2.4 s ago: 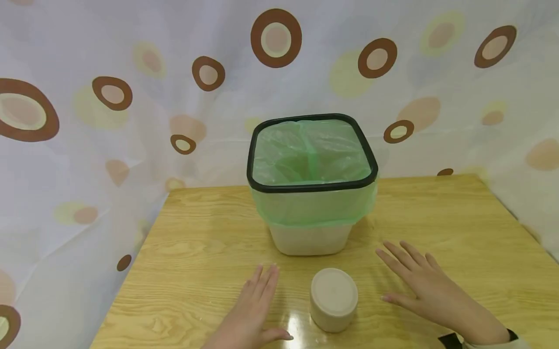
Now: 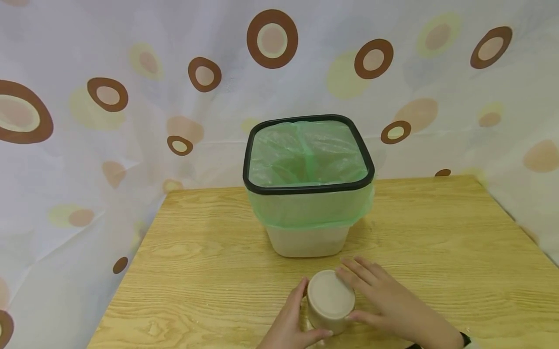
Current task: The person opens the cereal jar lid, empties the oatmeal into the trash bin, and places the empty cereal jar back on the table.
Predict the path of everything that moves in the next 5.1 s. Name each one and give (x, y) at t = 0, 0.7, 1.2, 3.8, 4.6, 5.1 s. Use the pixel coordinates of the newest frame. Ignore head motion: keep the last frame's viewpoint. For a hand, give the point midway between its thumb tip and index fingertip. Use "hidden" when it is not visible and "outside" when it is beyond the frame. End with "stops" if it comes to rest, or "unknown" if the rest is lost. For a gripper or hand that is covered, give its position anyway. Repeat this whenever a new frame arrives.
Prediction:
beige round jar lid: (331, 295) (329, 296) (324, 292) (314, 288) stops
left hand: (323, 297) (327, 293) (325, 290) (320, 280) stops
right hand: (345, 287) (323, 296) (307, 284) (293, 275) stops

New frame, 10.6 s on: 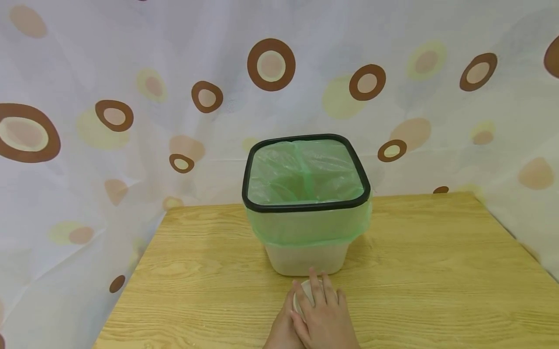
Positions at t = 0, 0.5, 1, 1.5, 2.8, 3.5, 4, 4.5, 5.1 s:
right hand: (299, 290) (298, 293) (296, 297) (295, 290) (295, 295) (297, 299) (297, 305) (297, 308) (301, 303)

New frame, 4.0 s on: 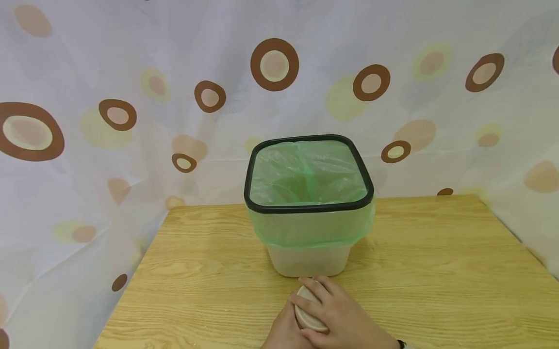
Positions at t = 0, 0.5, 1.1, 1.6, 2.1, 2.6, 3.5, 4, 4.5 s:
beige round jar lid: (316, 306) (316, 307) (317, 304) (338, 296) (351, 297) (361, 298) (364, 301) stops
right hand: (298, 307) (298, 310) (303, 306) (320, 295) (331, 295) (339, 295) (344, 295) (344, 297) (345, 301)

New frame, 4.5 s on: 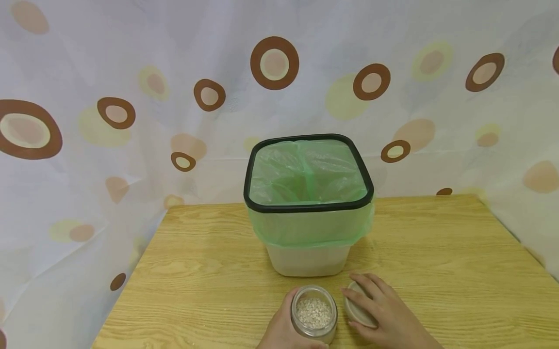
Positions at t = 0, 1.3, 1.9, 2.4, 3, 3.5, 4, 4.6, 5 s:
beige round jar lid: (365, 303) (363, 312) (362, 314) (362, 317) (363, 321) (364, 324) stops
clear jar of oatmeal: (314, 313) (314, 314) (314, 313) (314, 313) (314, 313) (314, 313) (313, 314) (311, 315) (302, 310)
right hand: (344, 300) (345, 310) (345, 314) (345, 316) (343, 320) (344, 324) (348, 320) (358, 292) (362, 282)

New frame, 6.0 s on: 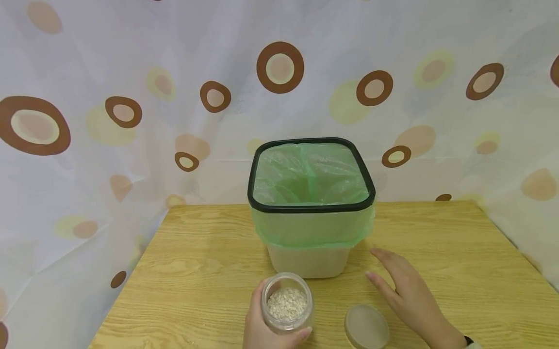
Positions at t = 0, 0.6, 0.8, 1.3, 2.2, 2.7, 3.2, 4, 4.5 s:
clear jar of oatmeal: (287, 304) (272, 293) (268, 291) (256, 281) (249, 266) (237, 253) (240, 246) (237, 242) (232, 232)
left hand: (300, 295) (285, 286) (280, 283) (270, 274) (261, 258) (251, 245) (254, 238) (251, 236) (244, 226)
right hand: (370, 257) (367, 251) (365, 247) (366, 239) (369, 212) (371, 188) (367, 180) (364, 173) (364, 169)

